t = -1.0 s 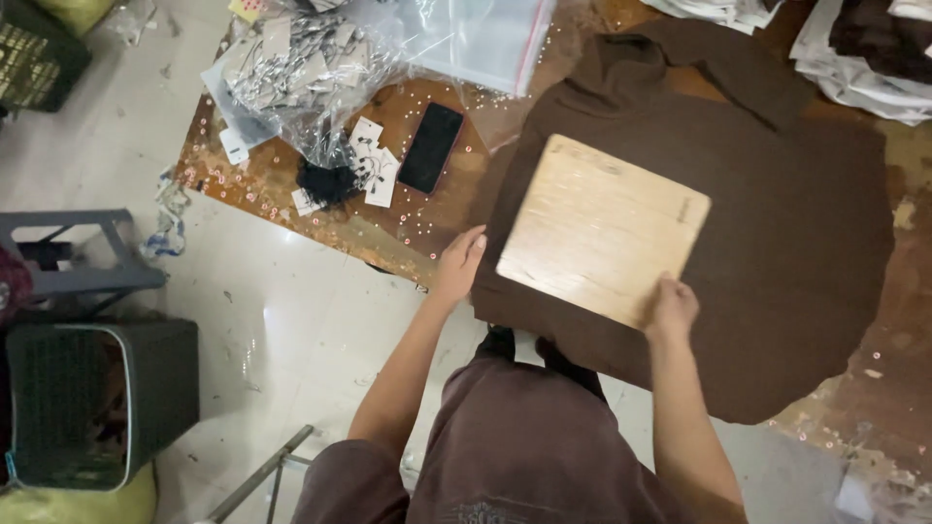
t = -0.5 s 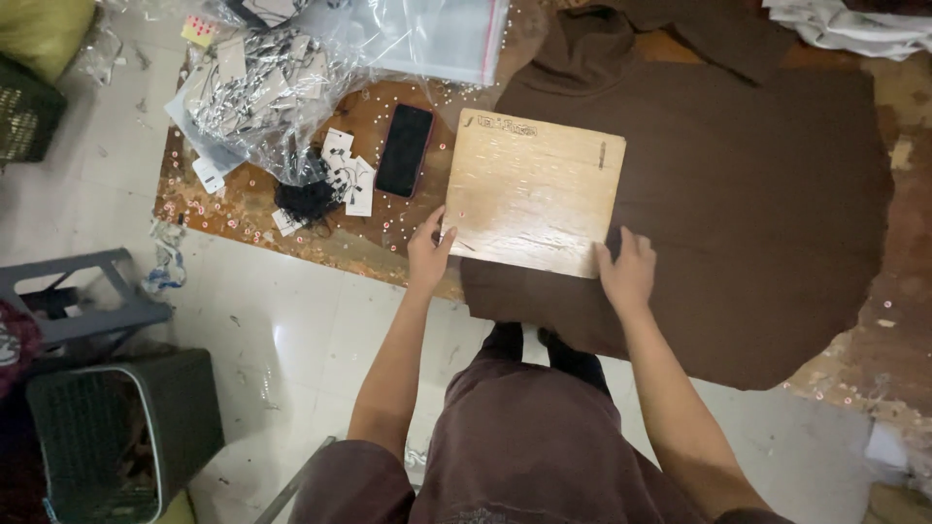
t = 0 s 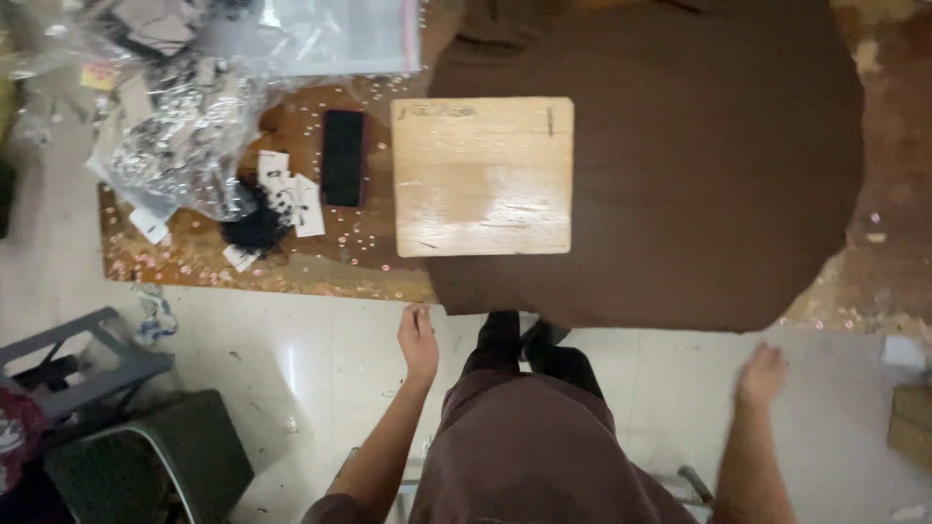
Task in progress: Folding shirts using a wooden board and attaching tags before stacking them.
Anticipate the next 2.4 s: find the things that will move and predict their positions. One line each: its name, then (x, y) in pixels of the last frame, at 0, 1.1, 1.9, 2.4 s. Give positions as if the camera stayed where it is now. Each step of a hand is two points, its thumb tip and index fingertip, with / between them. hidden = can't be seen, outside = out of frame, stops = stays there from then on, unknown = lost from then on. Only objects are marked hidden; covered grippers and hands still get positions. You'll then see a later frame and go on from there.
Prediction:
brown long-sleeved shirt: (641, 172) (710, 151) (715, 101) (718, 30)
left hand: (424, 310)/(426, 307) (503, 217)/(498, 198) (530, 227)/(533, 207) (493, 165)/(479, 173)
right hand: (772, 344)/(761, 351) (653, 269)/(675, 243) (653, 100)/(680, 52) (845, 105)/(862, 94)

